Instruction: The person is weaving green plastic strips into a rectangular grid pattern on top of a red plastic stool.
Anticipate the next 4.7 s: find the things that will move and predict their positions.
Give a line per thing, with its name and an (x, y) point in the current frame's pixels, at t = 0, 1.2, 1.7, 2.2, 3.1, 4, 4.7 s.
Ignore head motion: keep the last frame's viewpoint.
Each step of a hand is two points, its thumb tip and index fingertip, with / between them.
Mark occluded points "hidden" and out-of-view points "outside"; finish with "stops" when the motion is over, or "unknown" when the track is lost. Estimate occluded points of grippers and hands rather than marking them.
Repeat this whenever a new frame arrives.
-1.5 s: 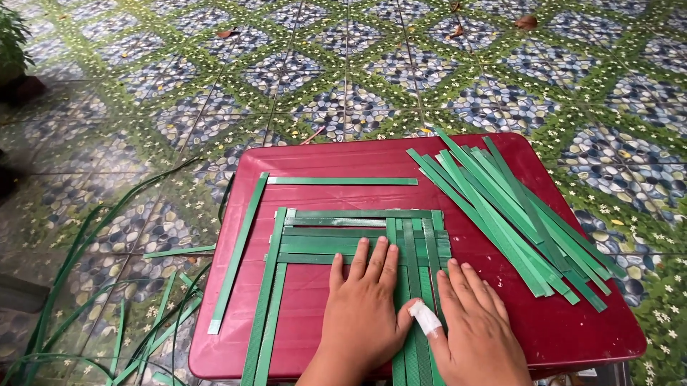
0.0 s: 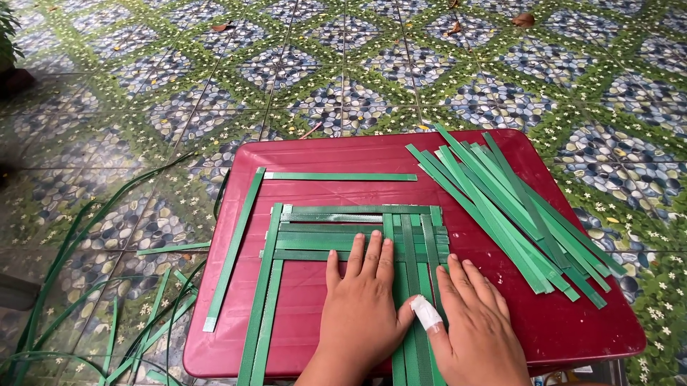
left hand: (423, 295)/(389, 241) (429, 309)/(424, 257) (431, 308)/(425, 256) (426, 305)/(413, 252) (412, 314)/(392, 252) (407, 317)/(394, 257) (415, 314)/(393, 255)

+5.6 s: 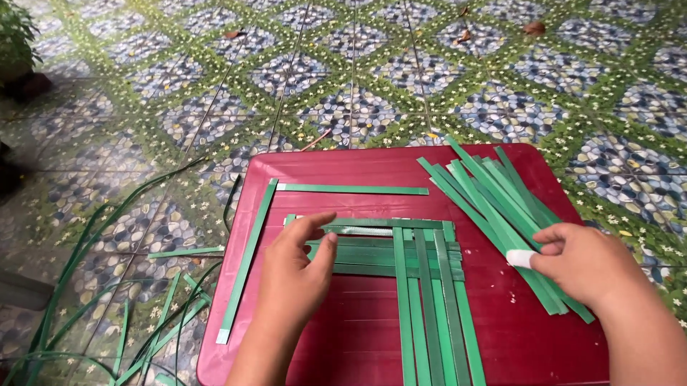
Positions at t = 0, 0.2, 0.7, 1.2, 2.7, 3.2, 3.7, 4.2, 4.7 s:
left hand: (333, 238)/(338, 217) (335, 242)/(340, 222) (338, 246)/(345, 228) (355, 262)/(358, 247) (355, 278)/(357, 259) (354, 277)/(356, 259) (356, 276)/(357, 258) (363, 284)/(365, 256) (363, 284)/(365, 255)
right hand: (532, 259)/(538, 245) (535, 271)/(529, 259) (531, 268)/(529, 256) (508, 263)/(523, 265) (480, 229)/(470, 245) (487, 235)/(472, 243) (482, 232)/(470, 242) (472, 234)/(465, 239) (481, 240)/(468, 236)

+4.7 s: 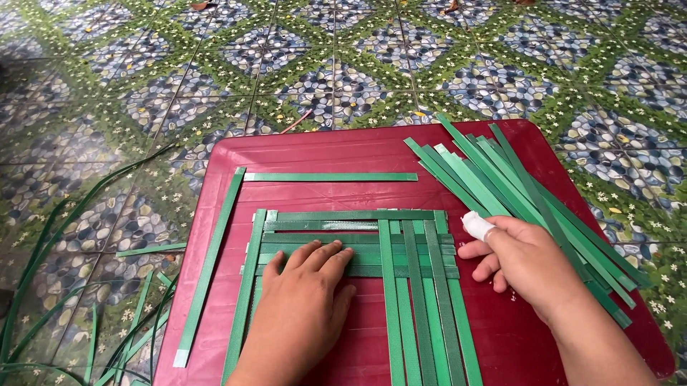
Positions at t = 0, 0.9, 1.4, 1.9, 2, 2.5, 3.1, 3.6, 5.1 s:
left hand: (348, 289)/(350, 254) (346, 283)/(342, 251) (355, 286)/(351, 252) (396, 295)/(395, 256) (396, 294)/(396, 258) (380, 298)/(374, 272) (389, 324)/(382, 281) (386, 300)/(384, 254) (437, 310)/(425, 267)
right hand: (485, 231)/(467, 225) (483, 231)/(463, 229) (482, 232)/(460, 233) (474, 233)/(452, 238) (463, 231)/(446, 241) (472, 236)/(453, 240) (473, 241)/(453, 238) stops

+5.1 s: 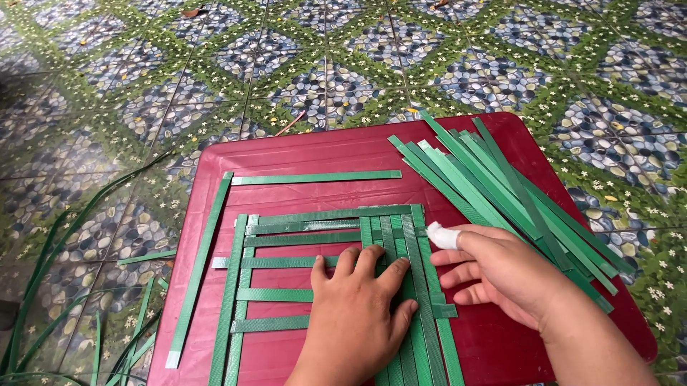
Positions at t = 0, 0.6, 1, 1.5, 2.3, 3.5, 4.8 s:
left hand: (415, 304)/(404, 262) (416, 322)/(405, 268) (416, 321)/(405, 270) (414, 306)/(388, 253) (397, 307)/(365, 249) (346, 295)/(343, 288) (331, 319)/(343, 312)
right hand: (449, 236)/(430, 238) (499, 318)/(469, 333) (497, 335)/(462, 338) (475, 329)/(455, 317) (482, 334)/(463, 314) (464, 295)/(439, 283) (454, 300)/(437, 301)

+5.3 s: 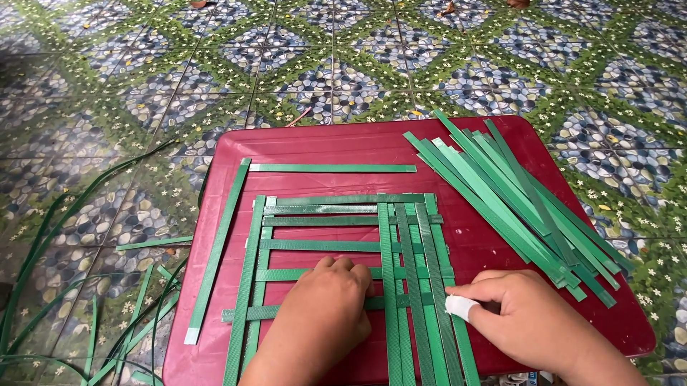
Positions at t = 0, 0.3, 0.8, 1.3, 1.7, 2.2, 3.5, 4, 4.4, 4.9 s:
left hand: (350, 310)/(358, 294) (339, 310)/(363, 298) (341, 312)/(383, 296) (368, 313)/(390, 283) (382, 320)/(395, 274) (389, 325)/(392, 275) (423, 345)/(409, 263) (415, 329)/(382, 249) (409, 330)/(378, 255) (402, 325)/(377, 261)
right hand: (462, 305)/(443, 293) (466, 308)/(441, 293) (477, 288)/(457, 288) (473, 284)/(455, 282) (476, 285)/(454, 286) (472, 288)/(448, 278) (456, 322)/(424, 286) (455, 317)/(426, 285) (454, 313)/(428, 284) (454, 310)/(429, 284)

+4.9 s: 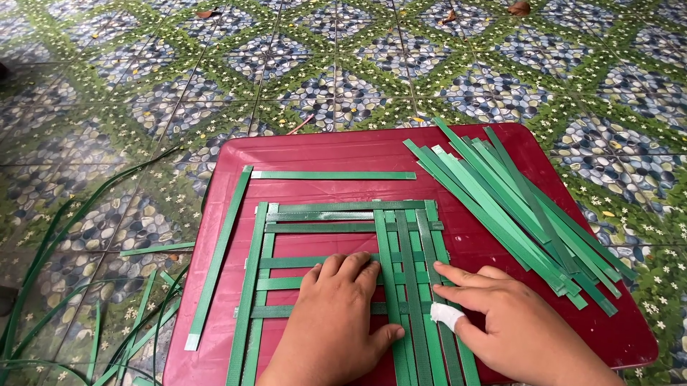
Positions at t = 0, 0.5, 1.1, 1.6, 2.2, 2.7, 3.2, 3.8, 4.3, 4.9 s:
green plastic strip: hidden hidden hidden hidden (502, 225) (484, 217) (416, 230) (441, 249) (535, 294) (583, 316)
left hand: (404, 331)/(379, 266) (397, 315)/(379, 258) (383, 299)/(375, 263) (379, 295)/(371, 259) (374, 298)/(372, 265) (365, 291)/(353, 265) (326, 230)/(295, 193) (350, 255)/(350, 257) (359, 272)/(357, 269) (394, 359)/(385, 302)
right hand: (456, 316)/(431, 289) (473, 285)/(459, 260) (537, 265)/(545, 251) (544, 271)/(537, 258) (538, 273)/(533, 258) (542, 258)/(539, 265) (524, 269)/(508, 259) (571, 240)/(554, 222) unknown

